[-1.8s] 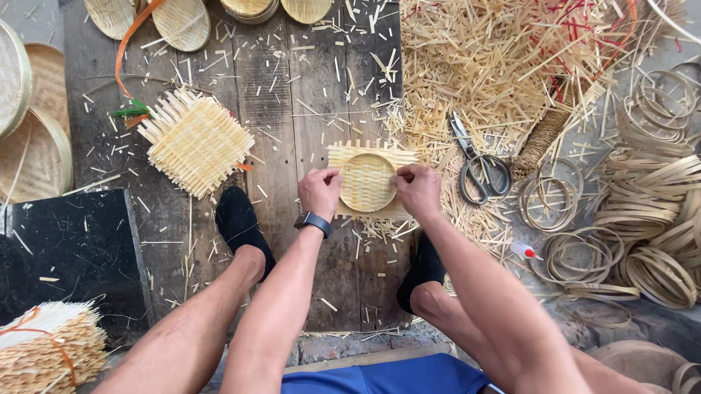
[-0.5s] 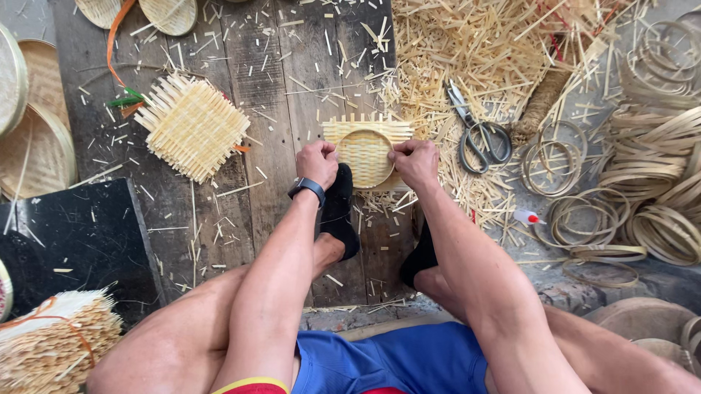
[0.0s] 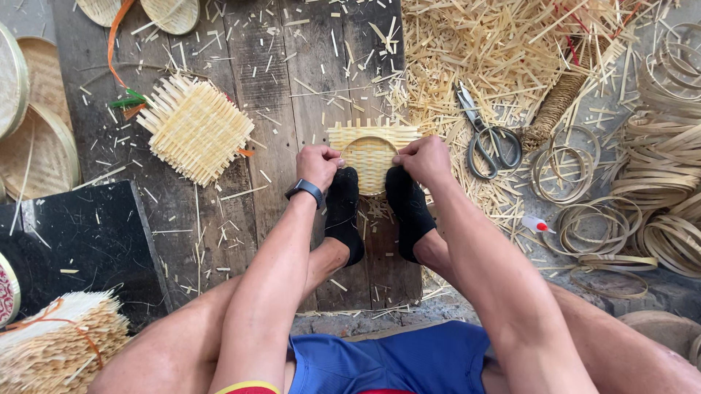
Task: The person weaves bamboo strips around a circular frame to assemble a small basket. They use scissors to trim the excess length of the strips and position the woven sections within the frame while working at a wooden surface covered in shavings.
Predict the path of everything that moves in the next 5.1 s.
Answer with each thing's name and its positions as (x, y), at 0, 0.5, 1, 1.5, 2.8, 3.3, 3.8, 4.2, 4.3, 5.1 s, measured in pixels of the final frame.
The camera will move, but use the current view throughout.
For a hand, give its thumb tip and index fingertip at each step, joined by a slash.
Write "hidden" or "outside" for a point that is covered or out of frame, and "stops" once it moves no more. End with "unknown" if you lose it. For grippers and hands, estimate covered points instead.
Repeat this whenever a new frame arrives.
woven bamboo mat: (371, 159) (380, 163) (382, 161) (381, 140) hidden hidden hidden hidden hidden hidden
thin bamboo ring: (369, 165) (378, 164) (382, 161) (379, 141) hidden hidden hidden hidden hidden hidden
metal scissors: (484, 134) (484, 134) (484, 134) (484, 134) (477, 144) (449, 166) (439, 158) (442, 162) (442, 158) (442, 170)
left hand: (343, 158)/(339, 152) (384, 130)/(380, 128) (388, 126)/(383, 132) (377, 137)/(374, 121) (374, 169)/(394, 149) (386, 172)/(389, 143) (384, 173)/(390, 144) (396, 169)/(383, 140) (395, 168)/(388, 139) (388, 173)/(375, 141)
right hand: (397, 155)/(405, 149) (371, 186)/(366, 197) (400, 140)/(404, 152) (510, 112)/(525, 112) (475, 176)/(499, 155) (448, 183)/(477, 164) (450, 169)/(470, 159) (448, 172)/(468, 162) (444, 176)/(470, 159) (445, 180)/(453, 177)

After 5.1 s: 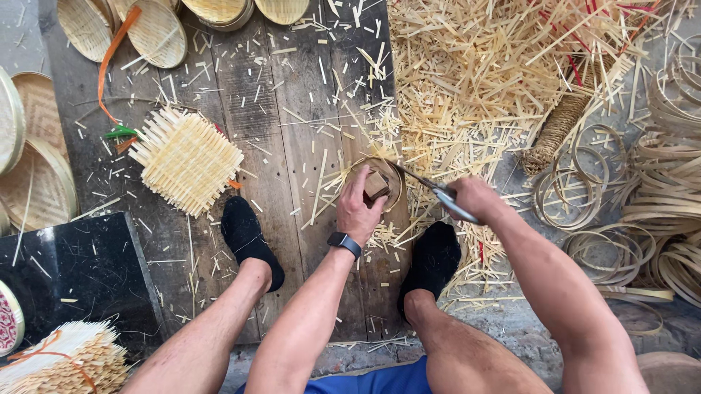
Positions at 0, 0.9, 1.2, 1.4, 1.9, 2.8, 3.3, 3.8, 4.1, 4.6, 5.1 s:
metal scissors: (440, 193) (429, 180) (438, 181) (429, 179) (425, 178) (425, 180) (423, 181) (426, 187) stops
round wooden mold with block handle: (375, 185) (379, 190) (375, 186) (378, 188) (379, 188) (378, 194) (375, 198) stops
left hand: (383, 198)/(368, 167) (369, 203)/(389, 174) (387, 202)/(365, 170) (384, 203)/(376, 173) (376, 205)/(381, 176) (373, 206)/(379, 180) (364, 209)/(387, 191) (374, 211)/(376, 183) (377, 214)/(378, 185) (380, 217)/(389, 194) (375, 217)/(392, 204)
right hand: (444, 204)/(453, 200) (441, 194)/(463, 178) (451, 194)/(472, 178) (446, 193)/(462, 177) (442, 191)/(459, 181) (438, 191)/(457, 178) (428, 198)/(453, 171) (433, 202)/(457, 182) (447, 194)/(458, 189) stops

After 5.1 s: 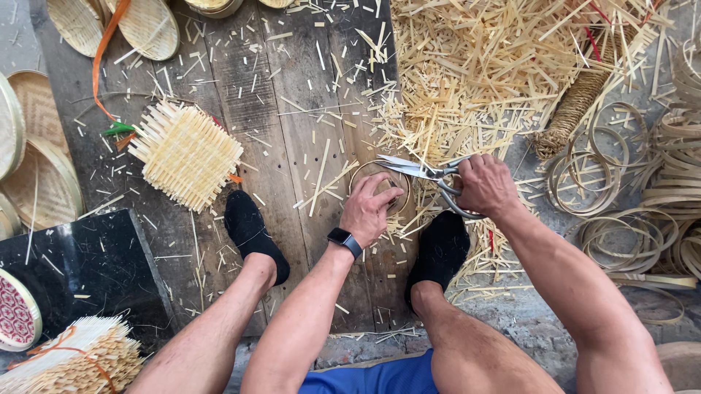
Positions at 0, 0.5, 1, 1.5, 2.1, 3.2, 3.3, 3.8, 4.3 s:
woven bamboo mat: hidden hidden hidden hidden hidden (367, 186) (365, 197) outside hidden
thin bamboo ring: hidden hidden hidden hidden hidden (367, 186) (365, 197) outside hidden
metal scissors: (436, 175) (438, 175) (472, 158) (498, 141) stops
round wooden mold with block handle: (379, 189) (377, 187) (376, 187) (388, 192) (380, 185) (395, 189) (404, 188) (407, 189) (376, 180)
left hand: (382, 206)/(400, 192) (379, 204)/(399, 194) (378, 206)/(396, 189) (377, 168)/(376, 163) (351, 180)/(359, 179) (349, 161)/(356, 162) (350, 168)/(350, 167) (240, 91)/(256, 100) (353, 174)/(348, 167)
right hand: (455, 183)/(469, 172) (443, 193)/(470, 169) (480, 171)/(499, 171) (408, 187)/(411, 183) (403, 189)/(402, 192) (403, 187)/(403, 187) (415, 186)/(411, 191) (417, 183)/(414, 189) (389, 178)/(388, 180)

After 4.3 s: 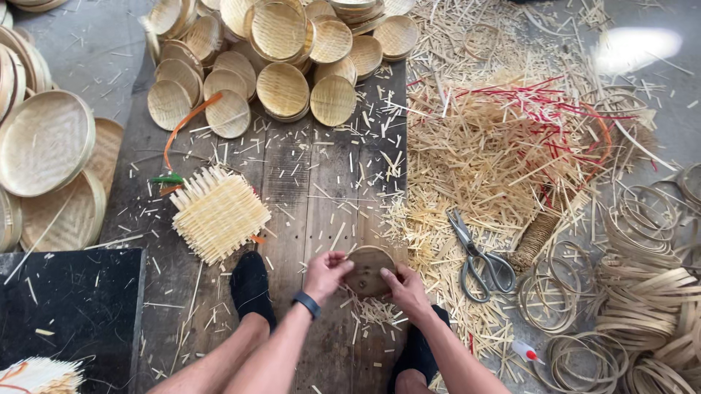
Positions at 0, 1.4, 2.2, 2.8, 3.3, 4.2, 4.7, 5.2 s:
woven bamboo mat: (219, 214) (232, 212) (225, 197) (191, 196) (249, 183) (369, 265) (367, 266) (357, 272)
left hand: (350, 263)/(346, 256) (231, 241)/(219, 236) (200, 200)/(188, 198) (178, 208)/(163, 211) (218, 195)/(209, 197) (345, 269)/(340, 262) (360, 297)/(353, 286) (351, 306)/(350, 308)
right hand: (382, 272)/(380, 273) (389, 285)/(386, 296) (387, 285)/(383, 295) (388, 285)/(384, 295) (393, 281)/(389, 291) (393, 269)/(397, 263) (389, 271)/(396, 267) (501, 272)/(510, 276)

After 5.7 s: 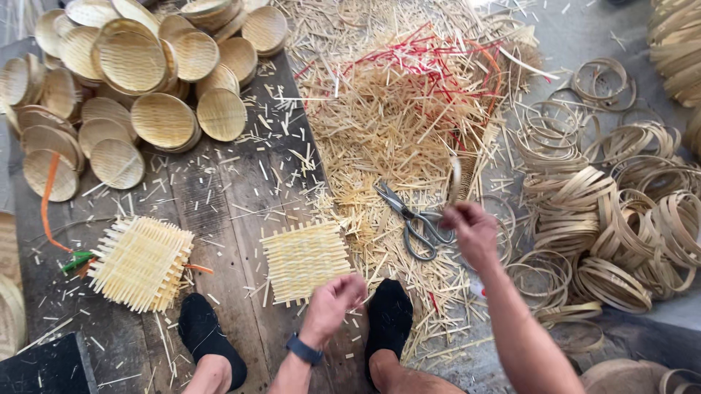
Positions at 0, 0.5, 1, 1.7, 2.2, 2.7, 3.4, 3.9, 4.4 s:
thin bamboo ring: (453, 186) (362, 291) (339, 315) (312, 285) (301, 262) (300, 269) (316, 252) stops
left hand: (359, 282)/(365, 283) (325, 260)/(338, 269) (276, 239)/(309, 280) (267, 237)/(292, 256) (259, 233)/(270, 246) (275, 235)/(270, 252) (291, 252)/(287, 244) (286, 255)/(282, 251) (287, 252)/(280, 249)
right hand: (451, 215)/(448, 212) (341, 270)/(339, 251) (316, 293)/(303, 285) (289, 267)/(289, 256) (316, 215)/(307, 234) (309, 227)/(331, 246) (337, 237)/(342, 231) stops

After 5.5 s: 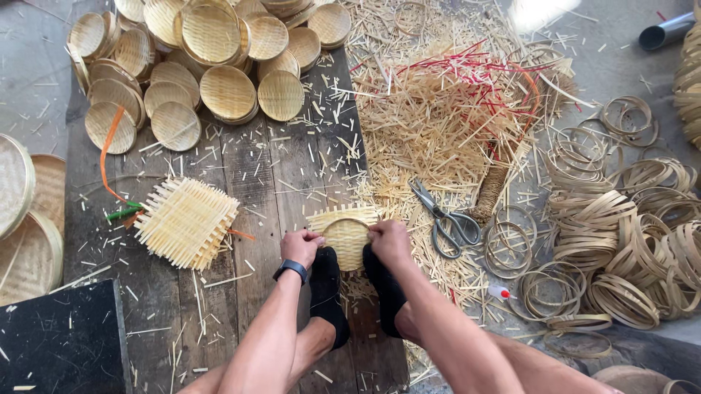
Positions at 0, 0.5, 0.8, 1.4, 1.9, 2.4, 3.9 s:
metal scissors: (442, 217) (442, 217) (442, 217) (442, 217) (442, 217) (442, 217) (436, 234)
left hand: (323, 239)/(317, 237) (350, 218)/(351, 215) (351, 214)/(347, 218) (353, 213)/(349, 219) (350, 214)/(350, 218) (331, 217)/(333, 220) (354, 238)/(351, 217)
right hand: (370, 233)/(369, 231) (346, 267)/(346, 282) (351, 267)/(344, 281) (367, 245)/(369, 256) (366, 229)/(370, 233) (364, 227)/(368, 233) (428, 257)/(445, 252)

